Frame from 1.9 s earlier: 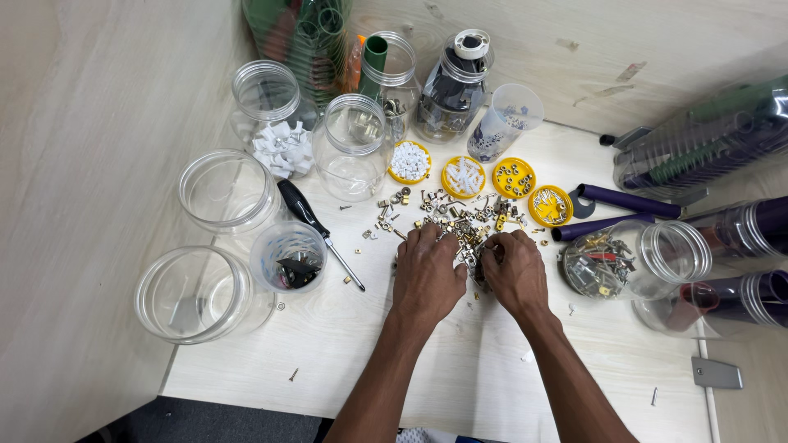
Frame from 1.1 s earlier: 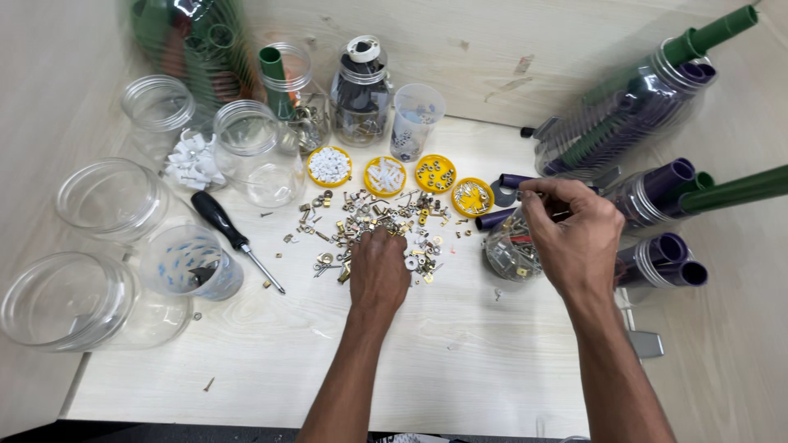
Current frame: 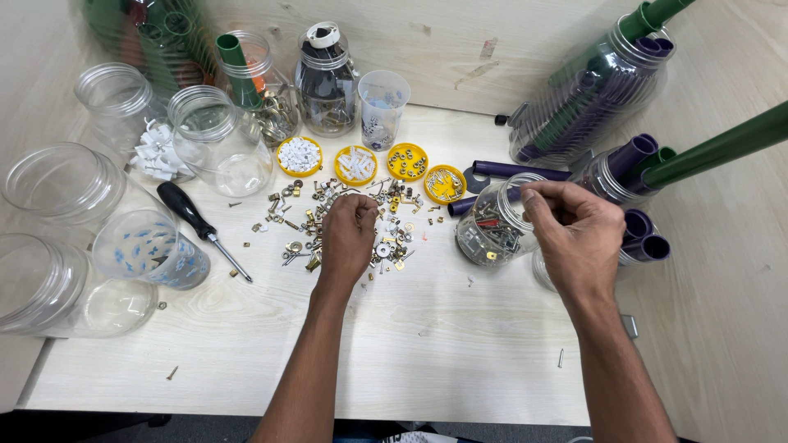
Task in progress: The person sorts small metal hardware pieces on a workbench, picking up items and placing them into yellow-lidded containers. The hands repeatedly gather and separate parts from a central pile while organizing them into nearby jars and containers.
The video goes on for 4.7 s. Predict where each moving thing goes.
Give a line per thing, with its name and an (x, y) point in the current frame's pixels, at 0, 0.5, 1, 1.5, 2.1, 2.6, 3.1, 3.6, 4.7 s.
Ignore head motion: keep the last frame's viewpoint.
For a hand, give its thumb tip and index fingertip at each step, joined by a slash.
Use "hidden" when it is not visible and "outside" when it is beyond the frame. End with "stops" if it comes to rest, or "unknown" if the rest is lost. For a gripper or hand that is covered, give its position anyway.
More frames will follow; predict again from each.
thin metal screw: (373, 208) (435, 186) hidden hidden hidden hidden hidden hidden hidden
left hand: (374, 212)/(374, 210) (423, 186)/(431, 181) (442, 182)/(449, 183) (363, 217)/(362, 220) (342, 217)/(338, 207) (347, 214)/(340, 204) (385, 195)/(385, 202) (450, 153)/(445, 172) (451, 179)/(435, 182)
right hand: (528, 195)/(528, 188) (454, 196)/(448, 193) (535, 184)/(531, 185) (520, 175)/(520, 173) (381, 231)/(386, 228) (368, 235)/(375, 231) (383, 198)/(391, 199) (409, 255)/(416, 254) (389, 276)/(404, 251)

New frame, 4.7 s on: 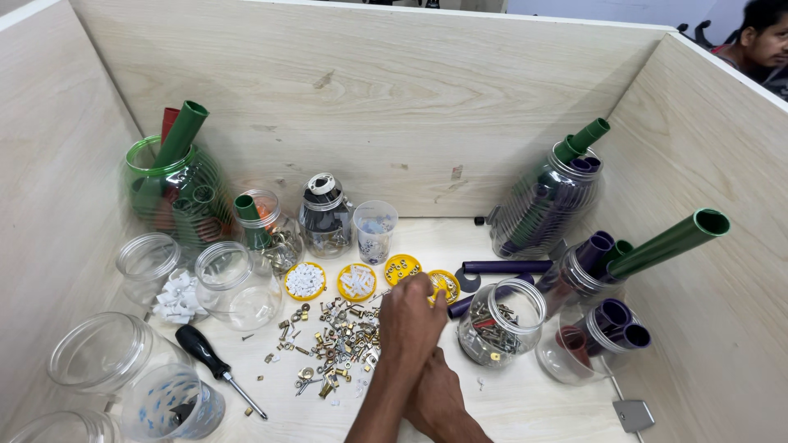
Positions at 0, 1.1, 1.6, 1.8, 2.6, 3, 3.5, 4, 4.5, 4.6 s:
left hand: (441, 294)/(428, 297) (336, 349)/(342, 334) (330, 348)/(341, 340) (340, 345)/(340, 333) (367, 319)/(373, 324) (360, 311)/(368, 319) (344, 315)/(357, 321) (361, 321)/(366, 333) (371, 314)/(373, 337) (371, 312)/(370, 338)
right hand: (396, 392)/(408, 361) (388, 362)/(384, 355) (382, 330)/(380, 331) (386, 324)/(380, 324) (376, 323)/(369, 318) (374, 317)/(366, 313) (352, 333)/(345, 326) (360, 339)/(361, 328) (374, 338)/(382, 321) (376, 337)/(383, 325)

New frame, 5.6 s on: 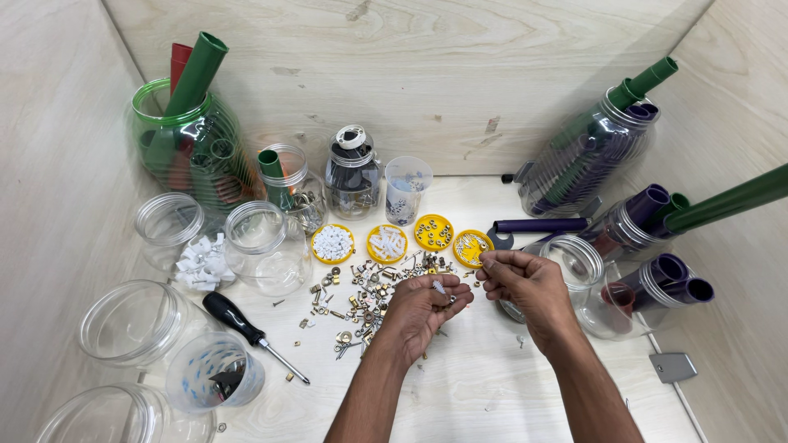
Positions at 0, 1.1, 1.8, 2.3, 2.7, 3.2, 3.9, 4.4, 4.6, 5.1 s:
white plastic wall plug: (438, 287) (447, 235) (450, 241) (503, 243) (504, 244) (452, 271) (426, 278) (408, 284) (399, 283) hidden
bunch of small brass and steel hardware pieces: (446, 300) (448, 266) (451, 272) (502, 267) (502, 270) (453, 291) (412, 297) (405, 300) (385, 301) hidden
left hand: (451, 294)/(458, 284) (452, 234)/(459, 237) (459, 242)/(468, 240) (501, 219)/(519, 239) (497, 218)/(521, 243) (457, 249)/(464, 270) (416, 264)/(417, 280) (409, 268)/(417, 280) (393, 277)/(400, 278) (364, 285)/(362, 302)
right hand: (489, 262)/(482, 259) (501, 259)/(492, 256) (506, 258)/(495, 252) (584, 250)/(574, 248) (593, 250)/(581, 247) (491, 266)/(480, 260) (453, 240)/(457, 237) (455, 257)/(459, 253) (462, 274)/(464, 266) (432, 276)/(438, 254)

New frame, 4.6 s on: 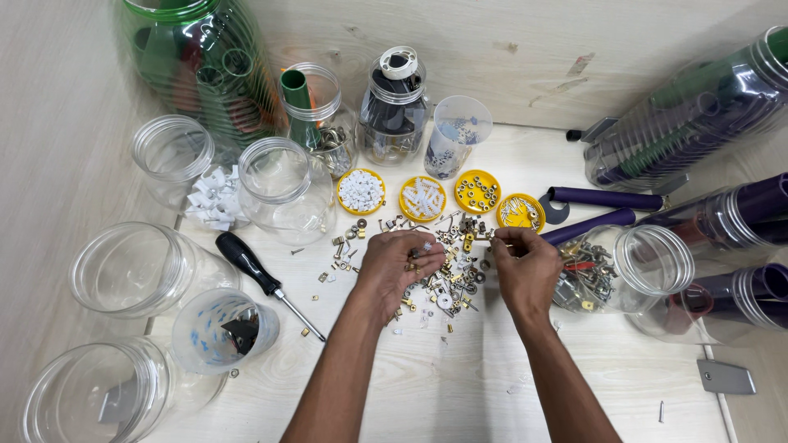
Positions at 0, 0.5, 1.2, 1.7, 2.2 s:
left hand: (422, 239)/(430, 241) (389, 243)/(386, 262) (440, 246)/(433, 239) (433, 248)/(428, 240) (428, 251)/(429, 240)
right hand: (498, 243)/(502, 234) (465, 242)/(475, 218) (462, 241)/(461, 226) (460, 240)/(465, 228) (461, 237)/(463, 234)

